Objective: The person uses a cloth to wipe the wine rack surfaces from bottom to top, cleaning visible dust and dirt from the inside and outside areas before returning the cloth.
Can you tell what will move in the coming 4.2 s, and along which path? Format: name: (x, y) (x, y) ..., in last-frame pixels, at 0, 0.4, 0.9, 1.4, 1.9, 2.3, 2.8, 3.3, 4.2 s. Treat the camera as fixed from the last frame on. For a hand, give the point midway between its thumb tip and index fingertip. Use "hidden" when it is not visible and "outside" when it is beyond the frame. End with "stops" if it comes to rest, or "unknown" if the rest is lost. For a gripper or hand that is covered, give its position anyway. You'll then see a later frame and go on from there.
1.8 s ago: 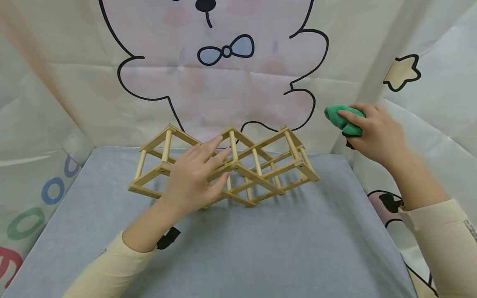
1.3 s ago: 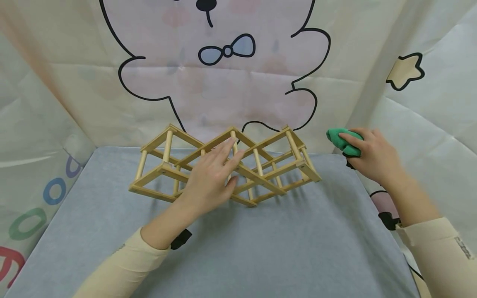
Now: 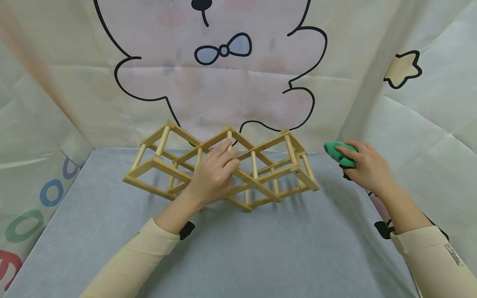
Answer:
green cloth: (341, 153) (341, 155) (342, 157) (341, 160) (345, 166) (340, 178) (325, 202) (309, 217) (307, 204)
left hand: (234, 163) (220, 162) (209, 159) (212, 153) (210, 161) (211, 164) (215, 169) stops
right hand: (346, 158) (347, 159) (348, 161) (346, 165) (349, 172) (344, 182) (328, 208) (313, 224) (312, 209)

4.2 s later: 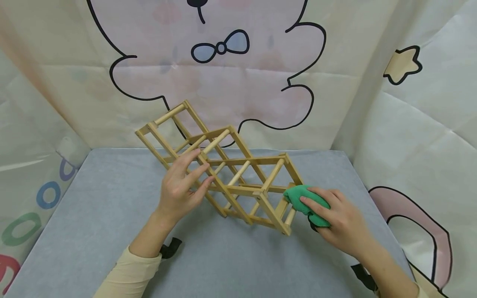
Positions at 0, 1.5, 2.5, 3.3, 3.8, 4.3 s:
green cloth: (307, 204) (303, 171) (280, 204) (300, 231) (306, 213) (318, 199)
left hand: (214, 171) (214, 172) (214, 172) (214, 172) (213, 171) (219, 156)
right hand: (312, 209) (308, 174) (287, 209) (309, 238) (316, 220) (325, 204)

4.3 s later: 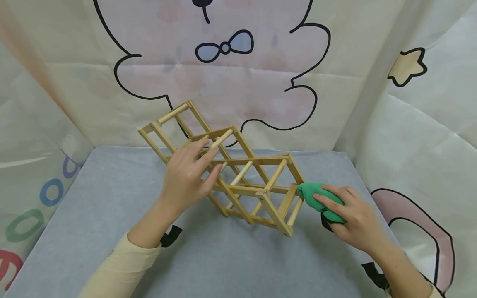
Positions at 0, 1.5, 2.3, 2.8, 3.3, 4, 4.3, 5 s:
wooden lattice wine rack: (227, 171) (225, 173) (234, 182) (230, 184) (226, 185) (223, 183) (224, 183) (227, 184)
green cloth: (321, 200) (331, 188) (338, 188) stops
left hand: (222, 156) (227, 145) (241, 140) (245, 141) (246, 146) (248, 149) (251, 150) (253, 151)
right hand: (328, 205) (339, 195) (345, 195) stops

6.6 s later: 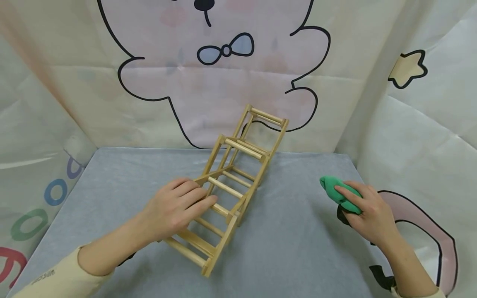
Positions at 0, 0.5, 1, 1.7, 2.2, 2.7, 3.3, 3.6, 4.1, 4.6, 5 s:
wooden lattice wine rack: (226, 184) (221, 176) (219, 171) (222, 163) (223, 164) (224, 164) (227, 164) (233, 165) stops
left hand: (213, 199) (192, 185) (181, 176) (170, 152) (180, 162) (190, 175) (182, 177) (185, 174) (189, 172) (190, 171) (160, 170)

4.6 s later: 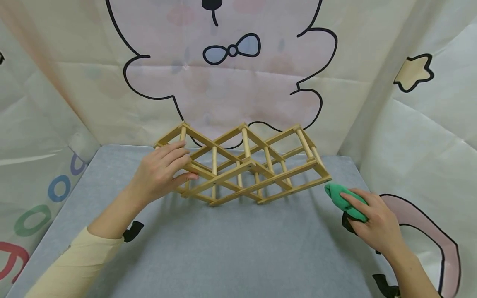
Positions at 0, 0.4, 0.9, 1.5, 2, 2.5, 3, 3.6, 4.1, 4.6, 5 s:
green cloth: (346, 201) (344, 202) (331, 205) (307, 208) (295, 210) (278, 213) (266, 211) (254, 207) (252, 205) (236, 208) (226, 210)
left hand: (196, 170) (166, 169) (152, 182) stops
right hand: (354, 207) (351, 207) (336, 209) (312, 214) (299, 216) (281, 219) (271, 215) (258, 210) (254, 210) (236, 213) (223, 215)

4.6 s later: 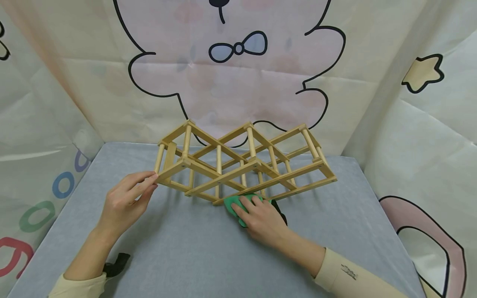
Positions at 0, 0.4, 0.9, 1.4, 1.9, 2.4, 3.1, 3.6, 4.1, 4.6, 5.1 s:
green cloth: (240, 208) (230, 209) (224, 209) (215, 210) (202, 206) (213, 200) (233, 195) (242, 199) (249, 203) (254, 204) (270, 199)
right hand: (240, 212) (227, 214) (221, 212) (211, 212) (197, 209) (214, 202) (235, 196) (243, 201) (250, 206) (254, 208) (273, 203)

